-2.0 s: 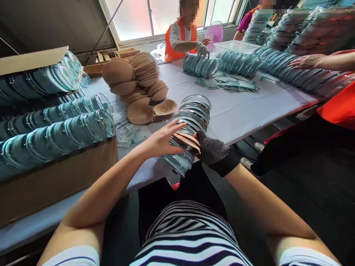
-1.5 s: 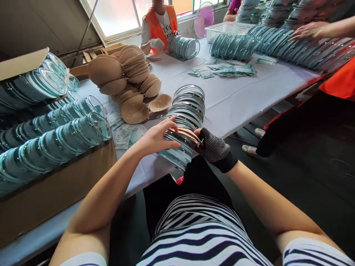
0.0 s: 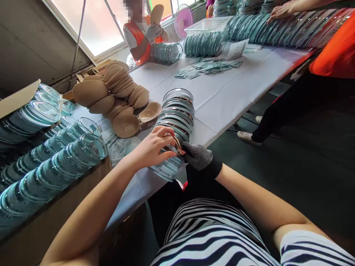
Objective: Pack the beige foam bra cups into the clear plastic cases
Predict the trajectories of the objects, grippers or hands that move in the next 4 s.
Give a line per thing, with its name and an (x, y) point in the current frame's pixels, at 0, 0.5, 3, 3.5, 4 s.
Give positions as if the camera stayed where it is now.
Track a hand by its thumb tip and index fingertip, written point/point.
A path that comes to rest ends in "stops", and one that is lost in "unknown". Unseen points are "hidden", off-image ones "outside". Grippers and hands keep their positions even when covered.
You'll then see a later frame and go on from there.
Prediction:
beige foam bra cup pair: (138, 120) (138, 120) hidden (172, 207) (155, 201)

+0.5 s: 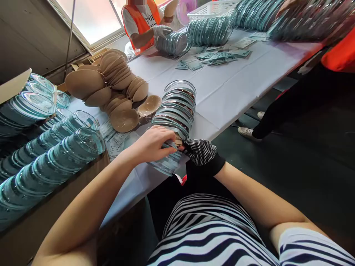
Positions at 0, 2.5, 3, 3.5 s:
beige foam bra cup pair: (136, 114) hidden (178, 200) (164, 193)

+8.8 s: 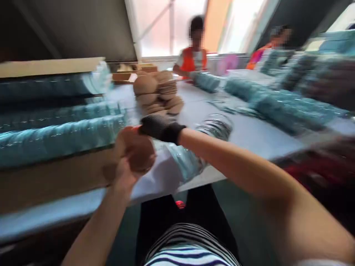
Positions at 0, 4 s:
beige foam bra cup pair: (136, 150) (212, 187)
left hand: (138, 144)/(143, 141) (193, 162)/(189, 163)
right hand: (141, 124)/(149, 123) (218, 199)/(222, 176)

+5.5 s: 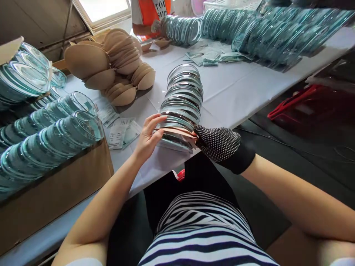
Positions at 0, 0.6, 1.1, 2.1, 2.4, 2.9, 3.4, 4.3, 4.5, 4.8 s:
beige foam bra cup pair: (179, 134) (180, 133) (178, 142) (181, 134) (182, 132) hidden hidden hidden hidden hidden
stack of clear plastic cases: (181, 106) (181, 106) (181, 106) (181, 106) (181, 106) (181, 109) (182, 148) (182, 150) (182, 146) (180, 143)
left hand: (163, 128)/(166, 118) (164, 130)/(171, 132) (176, 139)/(178, 134) (187, 143)/(182, 146) (186, 142)/(184, 119) (186, 143)/(185, 120) (150, 91)/(152, 87) (157, 89)/(164, 102) (158, 90)/(164, 103) (154, 89)/(162, 103)
right hand: (189, 136)/(188, 127) (188, 142)/(189, 144) (178, 149)/(179, 152) (181, 145)/(187, 151) (189, 139)/(192, 137) unknown

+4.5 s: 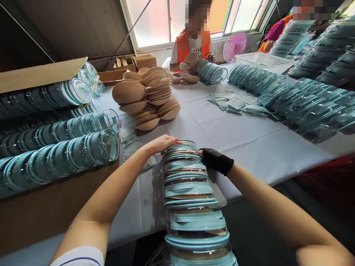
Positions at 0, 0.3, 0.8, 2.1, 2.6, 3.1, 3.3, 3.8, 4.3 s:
stack of clear plastic cases: (190, 199) (189, 195) (188, 200) (188, 202) (192, 206) (190, 208) (191, 204) (194, 202) (191, 201)
left hand: (180, 138)/(182, 145) (177, 136)/(180, 145) (179, 140)/(179, 147) (181, 144)/(180, 138) (184, 147)/(183, 141) (184, 151)/(186, 136) (188, 157)/(187, 139) (191, 158)/(193, 146) (187, 156)/(189, 143)

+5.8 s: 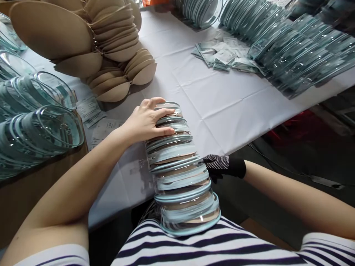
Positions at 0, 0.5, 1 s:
stack of clear plastic cases: (177, 167) (175, 163) (171, 160)
left hand: (174, 130)/(174, 113) (176, 132)/(176, 112) (170, 121)/(169, 103)

